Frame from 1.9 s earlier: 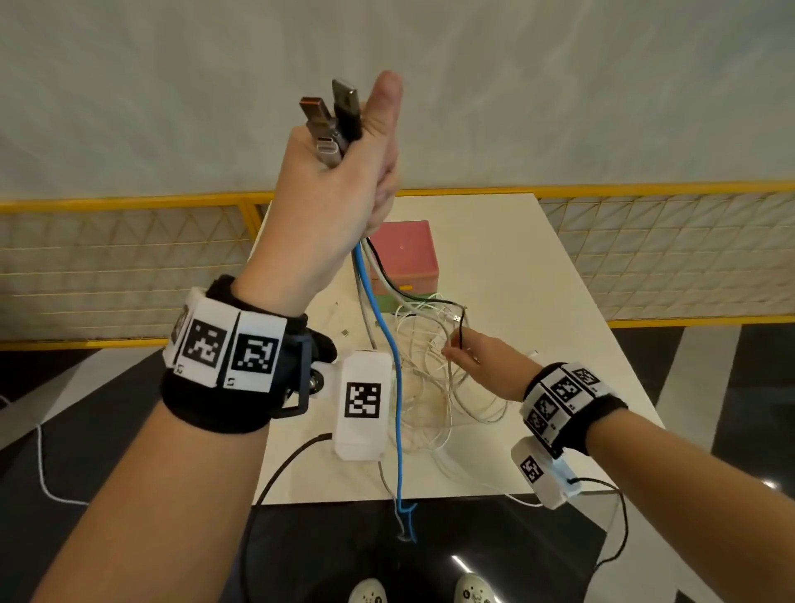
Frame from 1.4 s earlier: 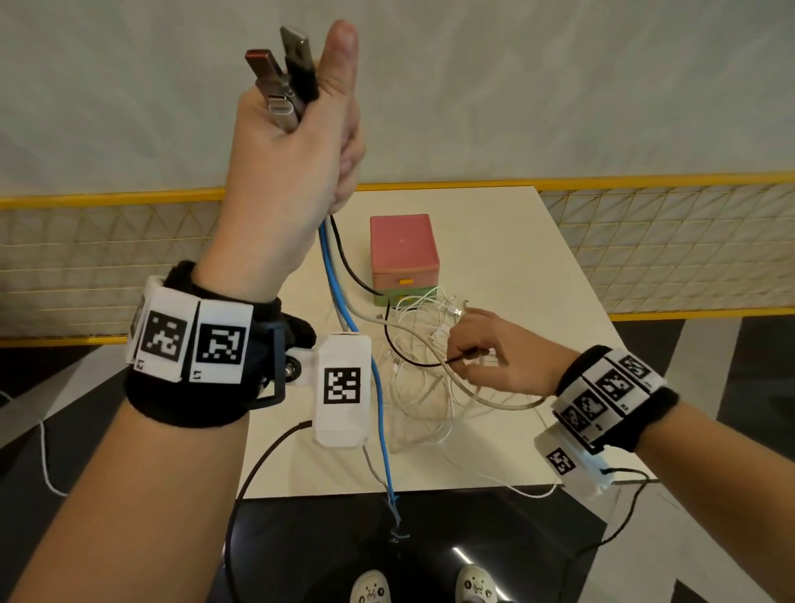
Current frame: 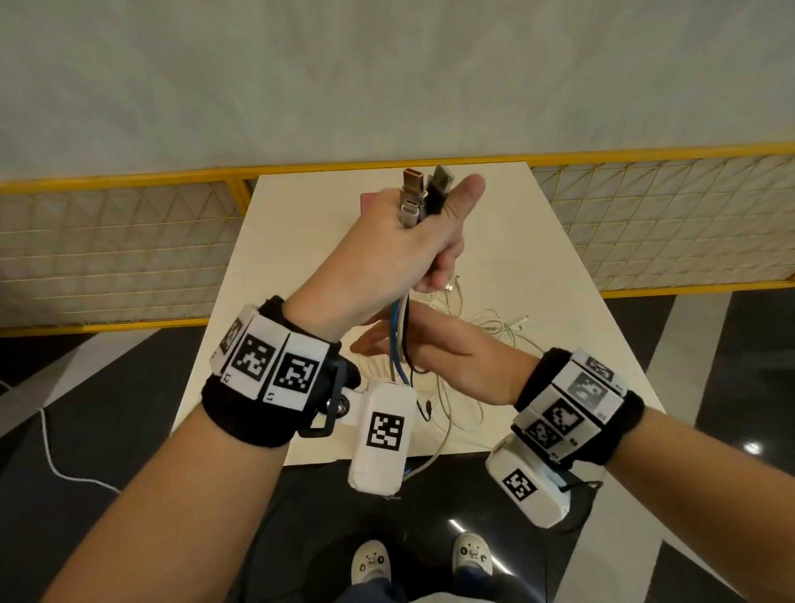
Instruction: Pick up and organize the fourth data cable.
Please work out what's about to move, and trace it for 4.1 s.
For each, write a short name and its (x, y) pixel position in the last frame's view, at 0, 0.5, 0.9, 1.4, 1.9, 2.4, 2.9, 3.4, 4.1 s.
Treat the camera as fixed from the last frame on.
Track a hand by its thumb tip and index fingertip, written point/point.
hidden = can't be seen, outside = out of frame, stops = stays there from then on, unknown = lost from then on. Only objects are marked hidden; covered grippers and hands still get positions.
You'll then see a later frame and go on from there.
bundle of data cables: (397, 336) (382, 310) (372, 303) (363, 329) (340, 350) (348, 358) (396, 408) (393, 321) (399, 331)
left hand: (475, 182)/(435, 258) (376, 80)/(356, 174) (311, 17)/(311, 130) (363, 92)/(340, 188) (331, 96)/(309, 199) (347, 95)/(318, 200) (460, 269)/(421, 310) (415, 232)/(437, 243) (408, 193)/(373, 235)
right hand: (410, 352)/(369, 316) (400, 351)/(402, 370) (414, 455)/(403, 436) (421, 409)/(428, 405) (471, 425)/(430, 401) (436, 472)/(407, 438) (382, 350)/(370, 366) (393, 333)/(392, 356) (441, 389)/(428, 383)

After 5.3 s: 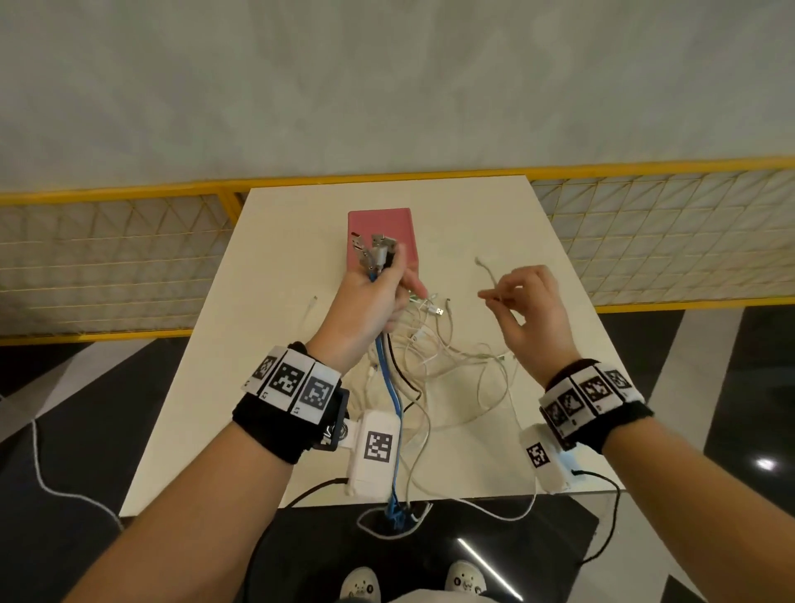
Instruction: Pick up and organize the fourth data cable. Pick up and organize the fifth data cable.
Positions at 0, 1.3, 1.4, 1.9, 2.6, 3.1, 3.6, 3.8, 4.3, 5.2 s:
bundle of data cables: (385, 367) (351, 333) (352, 335) (346, 359) (362, 348) (361, 333) (360, 348) (357, 340) (339, 340) (332, 340)
white data cable: (503, 354) (454, 289) (444, 242) (443, 270) (430, 236) (424, 213) (442, 254) (439, 252) (416, 212) (432, 201)
left hand: (403, 244)/(428, 293) (364, 188)/(377, 204) (369, 186)/(400, 196) (405, 260)/(401, 289) (404, 190)/(424, 174) (366, 181)/(399, 190) (399, 238)/(420, 239) (391, 232)/(419, 207) (342, 184)/(361, 196) (342, 210)/(364, 209)
right hand: (493, 301)/(494, 292) (485, 256)/(481, 277) (470, 244)/(464, 265) (448, 241)/(450, 238) (441, 233)/(440, 230) (450, 237)/(445, 249) (430, 207)/(423, 205) (433, 214)/(427, 217) (456, 245)/(447, 263) (504, 238)/(480, 232)

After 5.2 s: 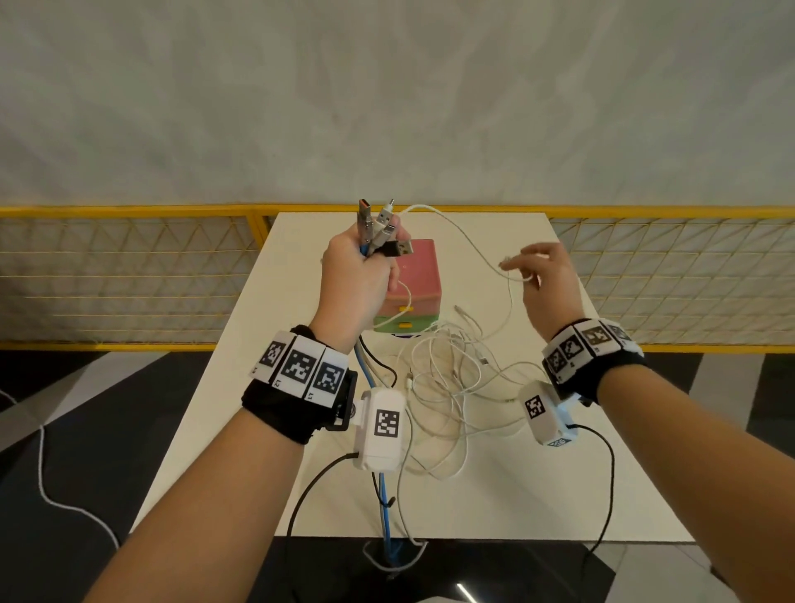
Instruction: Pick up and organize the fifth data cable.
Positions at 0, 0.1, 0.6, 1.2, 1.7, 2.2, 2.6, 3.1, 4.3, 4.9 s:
bundle of data cables: (365, 367) (365, 367) (361, 375) (387, 408) (419, 382) (450, 383) (457, 443) (417, 398) (331, 414) (331, 396)
white data cable: (466, 236) (467, 232) (472, 262) (452, 543) (493, 532) outside outside (468, 573) hidden hidden
thick white data cable: hidden hidden hidden hidden hidden hidden hidden (375, 443) (398, 380) (390, 378)
left hand: (383, 242)/(404, 242) (382, 246)/(404, 242) (377, 248)/(401, 241) (440, 238)/(443, 318) (441, 224)/(440, 315) (490, 336)/(486, 285) (486, 302)/(459, 325) (418, 245)/(404, 313) (374, 291)/(352, 335) (360, 282)/(338, 323)
right hand: (532, 275)/(507, 267) (531, 267)/(513, 259) (526, 304)/(522, 298) (503, 400)/(513, 397) (418, 402)/(419, 424) (431, 370)/(434, 412) (434, 371)/(429, 409) (424, 404)/(425, 432) (408, 414)/(391, 406) (382, 404)/(385, 407)

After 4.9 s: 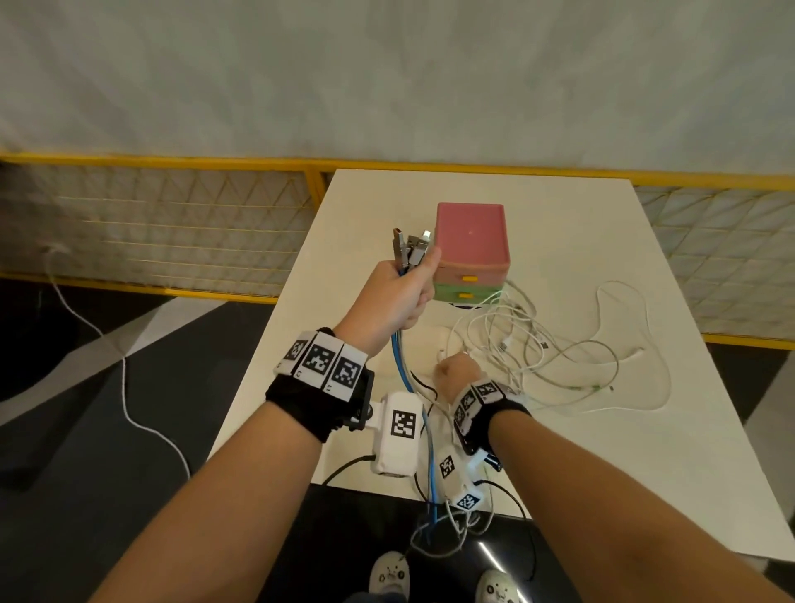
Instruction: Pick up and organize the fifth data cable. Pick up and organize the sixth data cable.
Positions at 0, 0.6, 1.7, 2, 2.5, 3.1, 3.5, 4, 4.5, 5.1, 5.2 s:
bundle of data cables: (402, 367) (397, 367) (457, 379) (456, 351) (425, 328) (427, 346) (423, 376) (402, 345) (402, 339) (418, 351) (439, 367)
thick white data cable: (447, 348) (450, 346) (498, 303) (482, 317) (495, 302) (543, 243) (532, 362) (516, 245) (513, 211) (536, 509) (619, 575)
left hand: (438, 249)/(416, 293) (420, 242)/(425, 290) (514, 246)/(507, 293) (470, 182)/(480, 228) (421, 132)/(462, 198) (472, 212)/(499, 220) (482, 271)/(520, 242) (442, 223)/(466, 149) (409, 201)/(446, 168) (478, 172)/(495, 247) (513, 183)/(503, 286)
right hand: (439, 374)/(440, 377) (447, 363)/(456, 362) (497, 314)/(484, 336) (497, 337)/(492, 365) (544, 331)/(548, 357) (556, 257)/(548, 283) (519, 254)/(514, 280) (543, 263)/(547, 294) (554, 250)/(550, 277) (536, 405)/(565, 427) (543, 348)/(540, 363)

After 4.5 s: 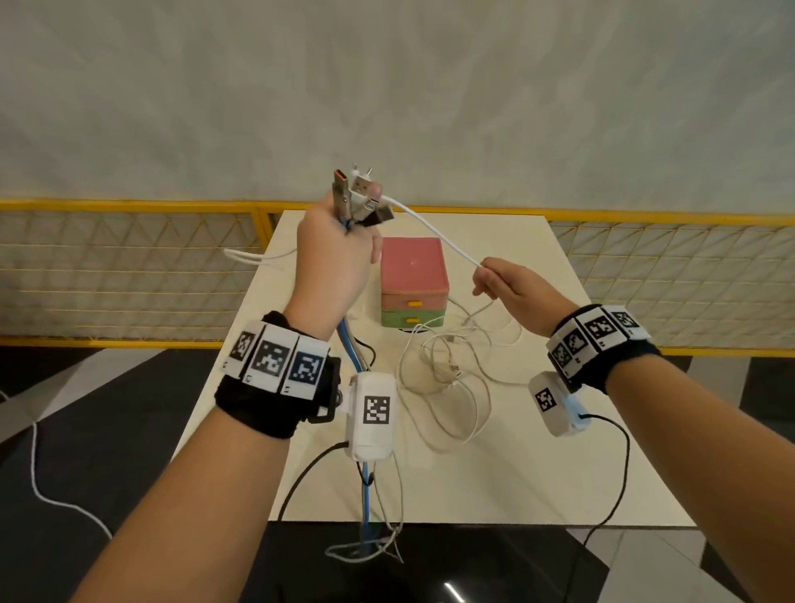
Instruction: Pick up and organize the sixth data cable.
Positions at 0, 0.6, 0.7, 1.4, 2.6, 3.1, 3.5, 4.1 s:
bundle of data cables: (353, 352) (367, 357) (385, 364) (480, 397) (406, 370) (391, 394) (371, 427) (369, 393)
thick white data cable: (441, 236) (474, 478) (539, 516) (490, 450) (459, 506) (445, 579) hidden hidden
white data cable: hidden (452, 395) (452, 395) (452, 395) (452, 395) (452, 395) (452, 395) (459, 371)
left hand: (352, 229)/(382, 201) (406, 202)/(425, 263) (432, 209)/(432, 291) (479, 229)/(460, 278) (393, 184)/(383, 247) (361, 214)/(350, 279) (412, 284)/(380, 327) (397, 281)/(373, 318)
right hand: (480, 270)/(479, 293) (467, 388)/(494, 408) (468, 339)/(470, 357) (439, 302)/(436, 331) (406, 442)/(418, 448) (392, 476)/(404, 486) (429, 479)/(398, 444) (489, 389)/(475, 373)

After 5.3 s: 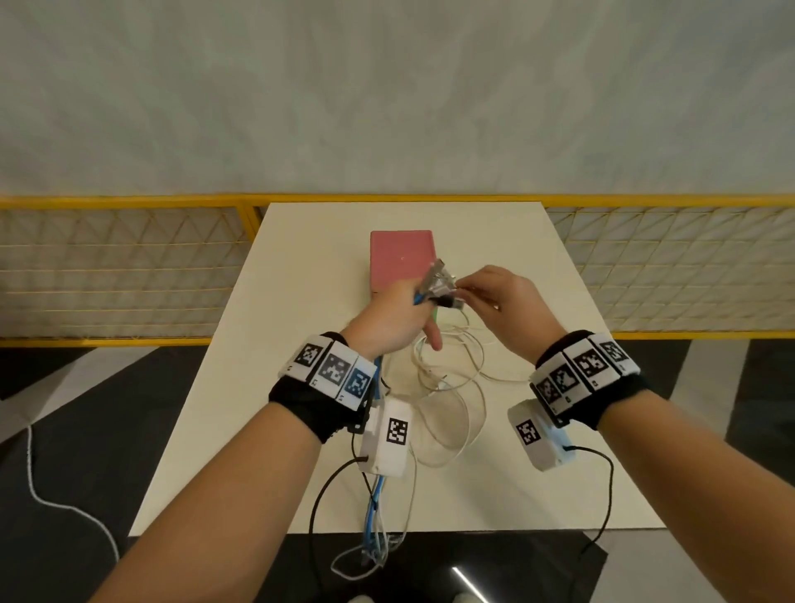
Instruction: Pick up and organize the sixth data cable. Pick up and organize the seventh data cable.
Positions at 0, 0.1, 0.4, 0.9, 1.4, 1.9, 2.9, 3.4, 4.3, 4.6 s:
bundle of data cables: (378, 377) (380, 375) (366, 370) (358, 368) (390, 358) (377, 386) (369, 358) (358, 361) (357, 325) (352, 357)
white data cable: (457, 336) (455, 322) (438, 289) (431, 307) (455, 306) (465, 268) (426, 314) (439, 273) (410, 315) (423, 292)
left hand: (435, 297)/(450, 301) (427, 290)/(441, 306) (393, 263)/(415, 261) (377, 259)/(394, 271) (422, 266)/(431, 288) (434, 305)/(451, 281) (424, 280)/(449, 277) (384, 270)/(403, 271) (347, 192)/(350, 223) (430, 233)/(444, 245)
right hand: (458, 293)/(453, 291) (457, 283)/(454, 281) (468, 282)/(463, 286) (458, 288)/(452, 288) (434, 352)/(425, 346) (463, 237)/(455, 232) (456, 258)/(430, 257) (435, 266)/(429, 224) (439, 317)/(432, 338) (463, 270)/(464, 295)

